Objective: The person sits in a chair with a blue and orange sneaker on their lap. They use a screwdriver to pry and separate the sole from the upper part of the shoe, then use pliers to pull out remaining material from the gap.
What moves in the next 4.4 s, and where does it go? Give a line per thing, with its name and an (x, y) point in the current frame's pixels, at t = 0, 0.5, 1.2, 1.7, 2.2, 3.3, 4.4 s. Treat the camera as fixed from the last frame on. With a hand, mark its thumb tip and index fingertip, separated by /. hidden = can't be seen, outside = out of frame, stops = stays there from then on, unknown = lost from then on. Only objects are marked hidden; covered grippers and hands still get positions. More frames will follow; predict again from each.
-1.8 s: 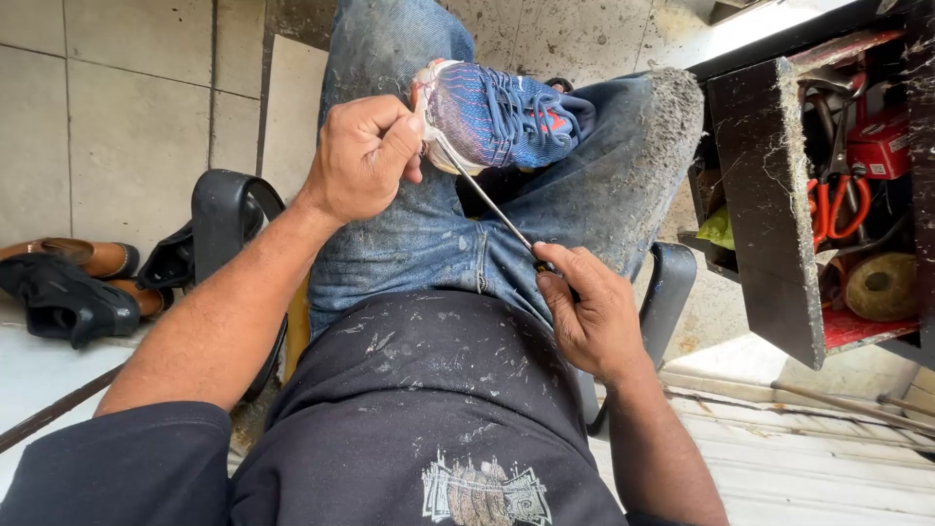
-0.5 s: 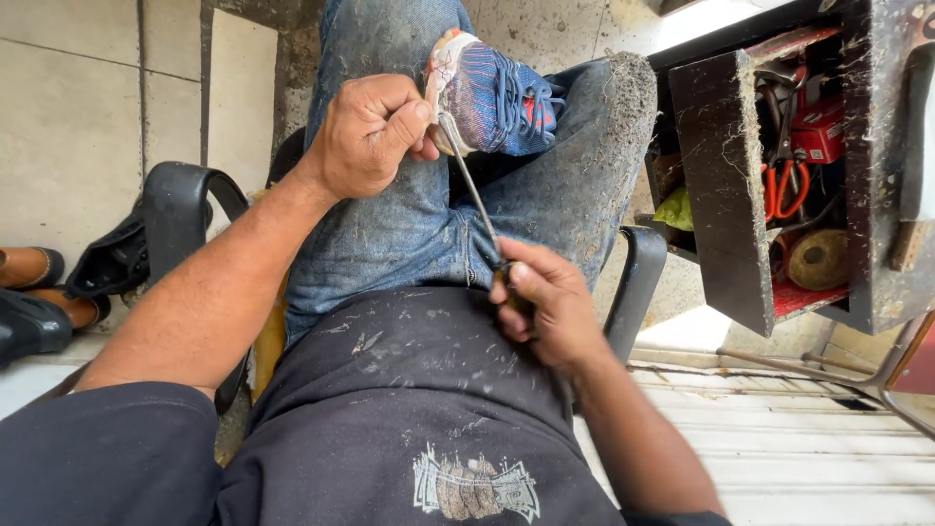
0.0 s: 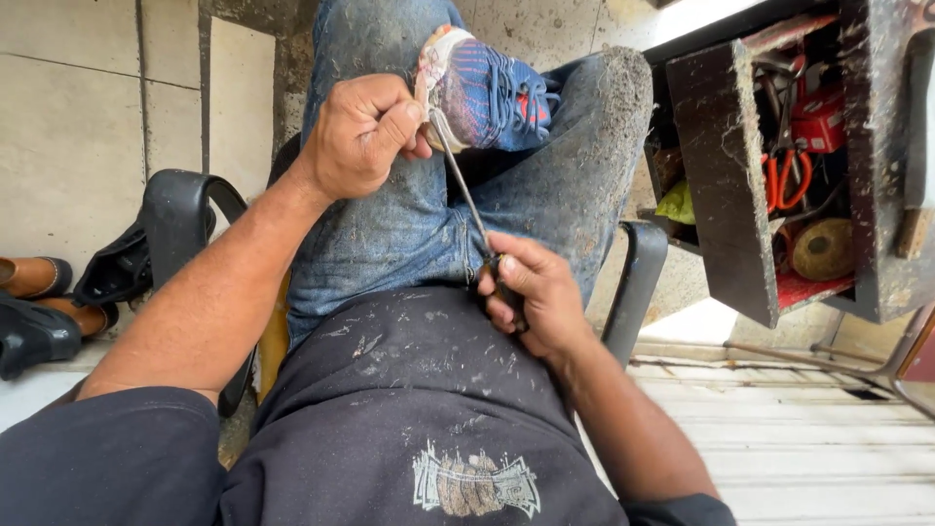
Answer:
blue and orange sneaker: (485, 95) (488, 90) (488, 86) (482, 83) (487, 87) (531, 114) (534, 135)
screwdriver with black and yellow handle: (479, 225) (476, 221) (539, 170) (527, 175) (494, 188) (670, 215) (658, 206)
left hand: (421, 105)/(410, 139) (421, 102)/(412, 138) (417, 99)/(413, 136) (413, 99)/(407, 135) (415, 100)/(409, 136) (554, 122)/(550, 66) (604, 103)/(609, 93)
right hand: (499, 263)/(490, 240) (493, 255)/(482, 229) (578, 204)/(563, 191) (587, 214)/(541, 190) (518, 230)/(509, 202) (666, 288)/(685, 252) (670, 258)/(658, 232)

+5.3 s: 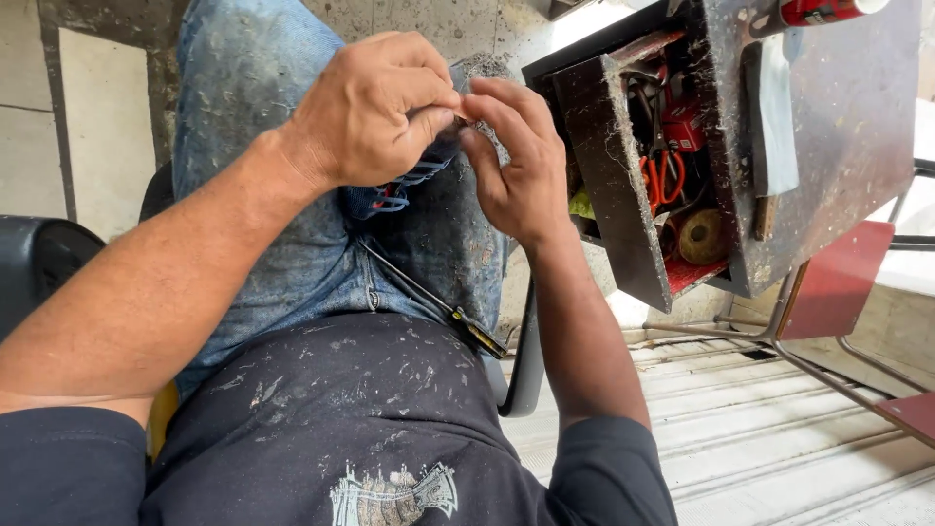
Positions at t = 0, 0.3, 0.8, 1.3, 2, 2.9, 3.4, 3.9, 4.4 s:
blue and orange sneaker: (406, 158) (400, 149) (397, 146) (384, 151) (372, 144) (350, 145) stops
screwdriver with black and yellow handle: (435, 300) (435, 300) (435, 300) (435, 300) (480, 283) (400, 256) (410, 251) (396, 239) (411, 216)
left hand: (457, 106)/(456, 107) (439, 90)/(425, 95) (436, 61)/(427, 64) (440, 103)/(408, 107) (358, 73)/(328, 80) (276, 165)/(274, 200) (278, 171)/(282, 196) (274, 165)/(285, 188) (279, 172)/(285, 198)
right hand: (467, 130)/(465, 104) (452, 92)/(440, 94) (455, 59)/(451, 74) (455, 220)/(463, 240) (512, 326)/(501, 305) (441, 298)/(427, 262) (459, 291)/(439, 262) (440, 281)/(422, 250) (510, 248)/(443, 224)

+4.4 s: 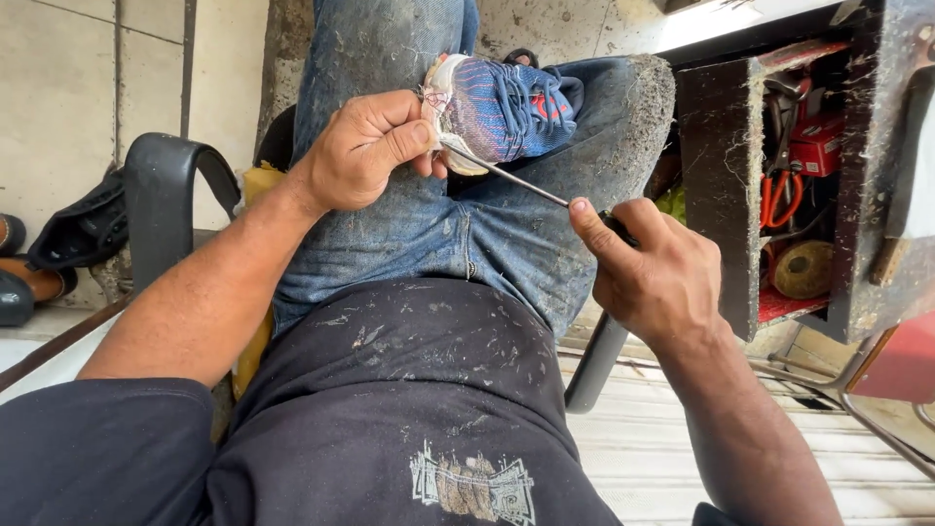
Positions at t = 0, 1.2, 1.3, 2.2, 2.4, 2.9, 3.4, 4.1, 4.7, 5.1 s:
screwdriver with black and yellow handle: (544, 193) (558, 40) (559, 43) (527, 229) (528, 226) (496, 229) (512, 214) (494, 223) (543, 189) (499, 214)
left hand: (430, 129)/(426, 155) (432, 140)/(418, 177) (433, 142)/(420, 176) (430, 132)/(422, 156) (430, 132)/(426, 155) (427, 124)/(429, 143) (429, 119)/(425, 147) (426, 109)/(425, 132) (427, 104)/(422, 143) (423, 108)/(422, 131)
right hand: (631, 242)/(573, 206) (663, 61)/(621, 55) (675, 45)/(644, 37) (559, 280)/(552, 244) (564, 278)/(552, 242) (515, 285)/(501, 251) (537, 265)/(521, 229) (509, 275)/(500, 236) (602, 240)/(568, 203) (514, 264)/(510, 227)

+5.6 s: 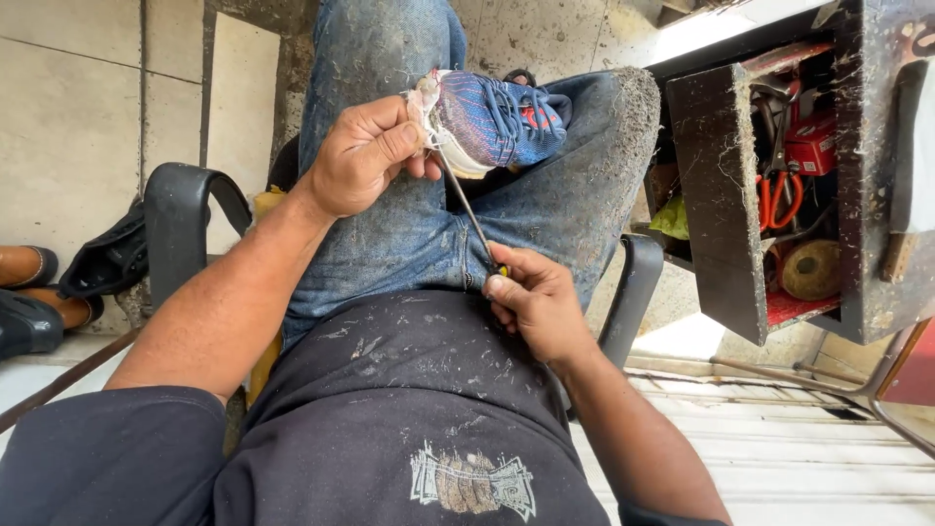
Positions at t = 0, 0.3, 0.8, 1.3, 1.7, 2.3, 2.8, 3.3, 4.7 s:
blue and orange sneaker: (489, 121) (487, 120) (485, 120) (486, 119) (491, 120) (485, 127) (534, 156) (545, 145) (531, 168)
screwdriver with black and yellow handle: (484, 241) (534, 186) (536, 185) (508, 204) (561, 149) (541, 235) (516, 292) stops
left hand: (418, 131)/(415, 153) (421, 126)/(417, 163) (428, 123)/(428, 162) (441, 125)/(439, 167) (438, 139)/(447, 156) (443, 158)/(435, 183) (524, 162)/(480, 164) (561, 118)/(553, 110) (589, 104)/(559, 121)
right hand: (489, 283)/(488, 248) (607, 216)/(558, 189) (603, 227)/(566, 192) (529, 233)/(514, 212) (631, 144)/(585, 132) (586, 271)/(570, 251) (559, 191)/(614, 107) (569, 112)/(560, 109) (599, 115)/(585, 134)

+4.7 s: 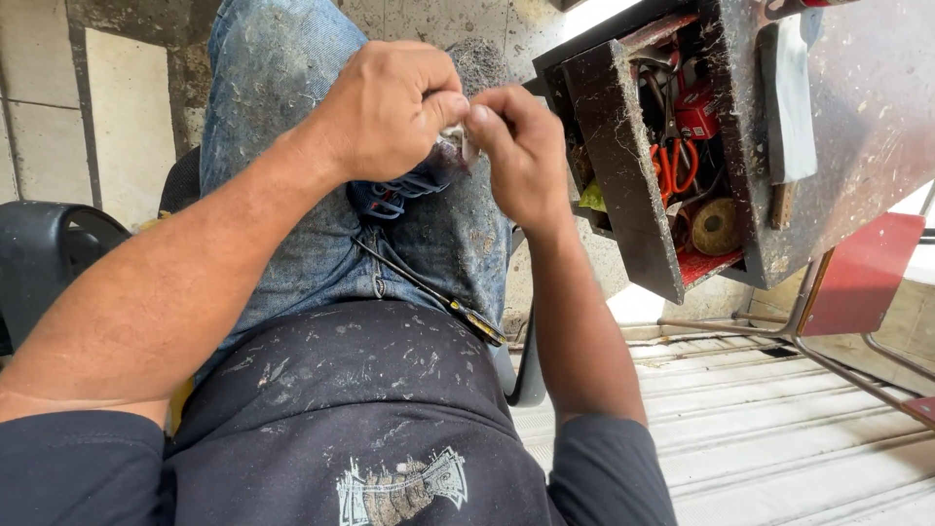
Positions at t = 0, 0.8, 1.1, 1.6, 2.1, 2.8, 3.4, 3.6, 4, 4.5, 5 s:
blue and orange sneaker: (416, 168) (358, 95) (345, 122) (371, 143) (376, 144) (378, 139) (381, 133) (377, 135) (381, 135) (375, 138) (400, 150)
screwdriver with black and yellow handle: (430, 291) (476, 268) (429, 262) (445, 255) (423, 268) (456, 266) (458, 249) (476, 234) (480, 234) (459, 258) (431, 299)
left hand: (465, 98)/(439, 118) (320, 50)/(268, 70) (300, 167)/(311, 192) (350, 190)/(358, 225) (360, 195)/(364, 231) (381, 191)/(382, 226) (383, 183)/(388, 220) (382, 184)/(387, 220) (383, 187)/(388, 220) (382, 190)/(367, 220) (388, 142)/(366, 139)
right hand: (471, 109)/(464, 128) (512, 312)/(506, 287) (468, 310)/(464, 274) (484, 292)/(466, 265) (443, 311)/(439, 286) (482, 310)/(473, 283) (486, 288)/(474, 261) (525, 267)/(494, 247) (530, 269)/(500, 246) (479, 299)/(476, 269) (422, 199)/(434, 128)

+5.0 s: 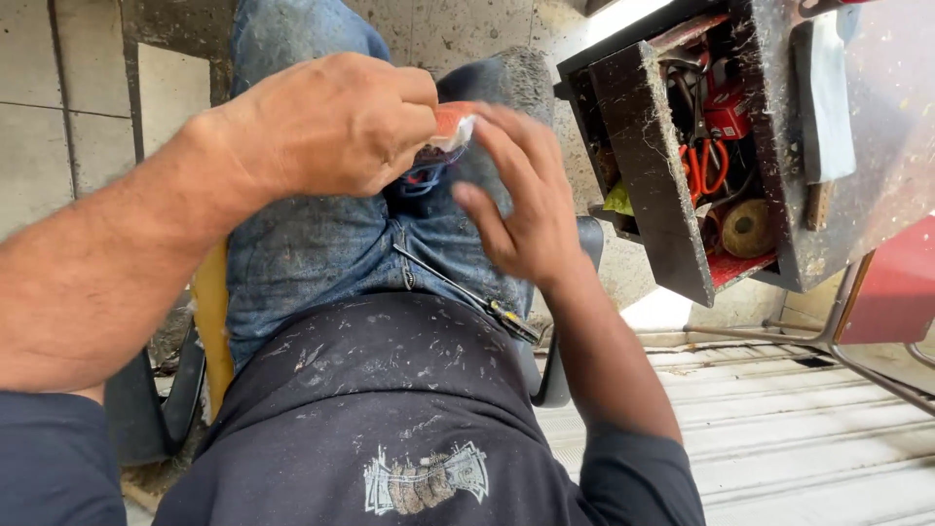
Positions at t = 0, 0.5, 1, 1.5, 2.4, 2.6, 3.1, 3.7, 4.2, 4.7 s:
blue and orange sneaker: (435, 146) (441, 142) (433, 141) (440, 154) (391, 127) (399, 126) stops
screwdriver with black and yellow handle: (467, 294) (467, 294) (467, 294) (463, 290) (442, 238) (464, 238) (444, 251) (442, 249) (443, 240) (460, 219)
left hand: (425, 138)/(404, 135) (444, 99)/(429, 118) (438, 78)/(424, 102) (466, 108)/(436, 116) (358, 155)/(381, 193) (376, 154)/(393, 194) (386, 156)/(391, 195) (390, 151)/(392, 192) stops
right hand: (458, 192)/(471, 123) (463, 89)/(448, 102) (457, 72)/(456, 99) (475, 307)/(504, 303) (486, 289)/(477, 253) (508, 288)/(493, 259) (469, 305)/(464, 270) (460, 307)/(463, 266) (463, 299)/(462, 257) (495, 256)/(480, 233)

